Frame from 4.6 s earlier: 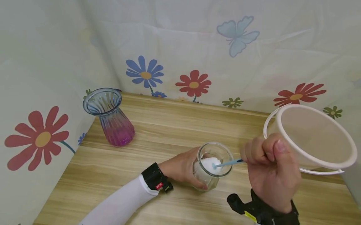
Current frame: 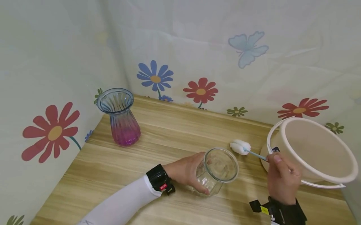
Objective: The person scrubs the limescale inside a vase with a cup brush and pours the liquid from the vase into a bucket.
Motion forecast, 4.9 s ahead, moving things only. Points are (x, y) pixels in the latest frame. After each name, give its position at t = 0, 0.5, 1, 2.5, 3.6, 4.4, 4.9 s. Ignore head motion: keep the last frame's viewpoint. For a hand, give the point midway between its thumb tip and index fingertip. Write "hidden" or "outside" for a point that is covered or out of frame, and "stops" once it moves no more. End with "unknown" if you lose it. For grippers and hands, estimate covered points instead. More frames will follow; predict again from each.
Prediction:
clear glass vase: (215, 173) (215, 172) (215, 172) (215, 172) (215, 173) (237, 158) (261, 149)
white sponge cup brush with blue handle: hidden (260, 160) (257, 163) (259, 168) stops
left hand: (213, 173) (214, 173) (213, 173) (213, 173) (215, 173) (228, 160) (242, 152)

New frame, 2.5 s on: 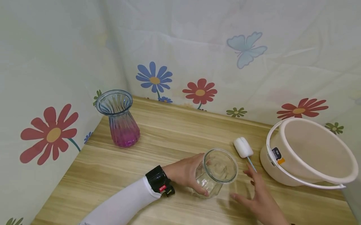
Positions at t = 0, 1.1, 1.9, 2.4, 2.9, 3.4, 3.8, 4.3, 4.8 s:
clear glass vase: (214, 173) (215, 174) (237, 159) (260, 149) (285, 136) (296, 134) (295, 133) (298, 131) (301, 131)
left hand: (213, 174) (215, 174) (228, 161) (242, 152) (256, 141) (272, 133) (280, 129) (293, 129) (298, 130)
right hand: (240, 176) (209, 177) (225, 165) (250, 151) (271, 136) (293, 128) (296, 130) (307, 129) (308, 129)

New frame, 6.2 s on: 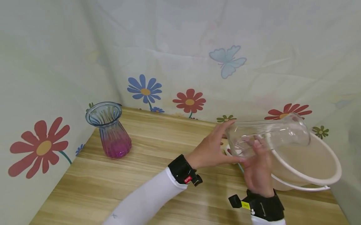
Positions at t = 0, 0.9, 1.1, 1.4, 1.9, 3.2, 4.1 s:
clear glass vase: (266, 137) (206, 149) (206, 149) (203, 149) (182, 134) (150, 116) (149, 116)
left hand: (239, 139) (200, 158) (200, 159) (196, 158) (181, 143) (151, 126) (147, 124)
right hand: (254, 138) (204, 149) (203, 152) (200, 152) (182, 135) (154, 121) (155, 119)

